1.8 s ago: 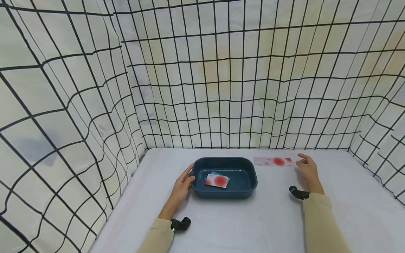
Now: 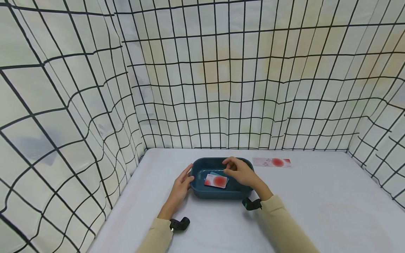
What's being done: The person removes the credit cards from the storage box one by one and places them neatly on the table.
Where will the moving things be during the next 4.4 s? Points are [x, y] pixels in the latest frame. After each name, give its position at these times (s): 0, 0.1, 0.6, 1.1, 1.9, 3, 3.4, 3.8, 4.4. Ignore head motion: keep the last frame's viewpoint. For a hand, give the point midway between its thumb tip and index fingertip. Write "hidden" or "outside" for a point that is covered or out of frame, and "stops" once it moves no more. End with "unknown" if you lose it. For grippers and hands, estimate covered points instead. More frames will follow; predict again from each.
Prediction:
white card with red circle: [216, 181] [216, 181] [216, 181] [216, 181] [216, 181] [216, 179] [217, 177] [216, 175] [216, 171]
right hand: [216, 167] [215, 169] [213, 172] [213, 177] [214, 182] [213, 178] [214, 175] [214, 173] [214, 168]

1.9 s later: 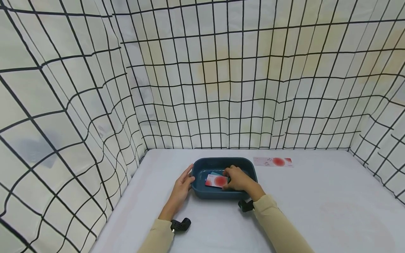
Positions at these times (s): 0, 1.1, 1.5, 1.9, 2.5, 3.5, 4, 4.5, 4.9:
white card with red circle: [216, 181] [217, 179] [217, 177] [217, 176] [216, 171] [223, 165] [234, 161] [249, 155] [258, 154]
right hand: [215, 182] [214, 179] [214, 175] [215, 173] [215, 168] [221, 163] [233, 159] [246, 154] [255, 154]

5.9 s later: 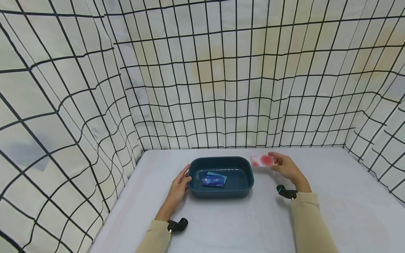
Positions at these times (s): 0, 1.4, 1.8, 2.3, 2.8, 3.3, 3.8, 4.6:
white card with red circle: [263, 161] [263, 169] stops
right hand: [261, 160] [261, 169] stops

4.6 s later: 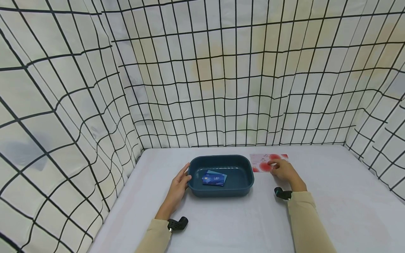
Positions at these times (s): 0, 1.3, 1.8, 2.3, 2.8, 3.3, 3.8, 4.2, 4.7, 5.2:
right hand: [262, 168] [261, 158] [250, 148] [229, 152] [211, 164] [209, 168] [207, 174] [209, 177] stops

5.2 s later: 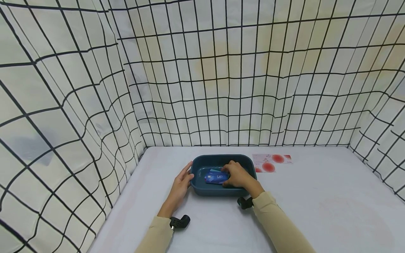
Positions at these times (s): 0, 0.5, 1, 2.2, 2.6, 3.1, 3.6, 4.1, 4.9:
dark blue credit card: [216, 178] [216, 175] [216, 171] [216, 168] [216, 166] [220, 165] [225, 163] [231, 159] [245, 155]
right hand: [214, 178] [214, 175] [212, 171] [212, 166] [213, 164] [217, 163] [222, 160] [229, 157] [243, 153]

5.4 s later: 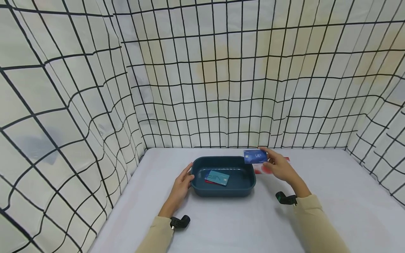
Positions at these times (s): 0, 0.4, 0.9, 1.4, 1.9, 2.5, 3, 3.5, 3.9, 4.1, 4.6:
dark blue credit card: [256, 156] [268, 159] [277, 161] [283, 164] [285, 168] stops
right hand: [253, 155] [266, 158] [275, 160] [279, 163] [283, 167] [286, 168] stops

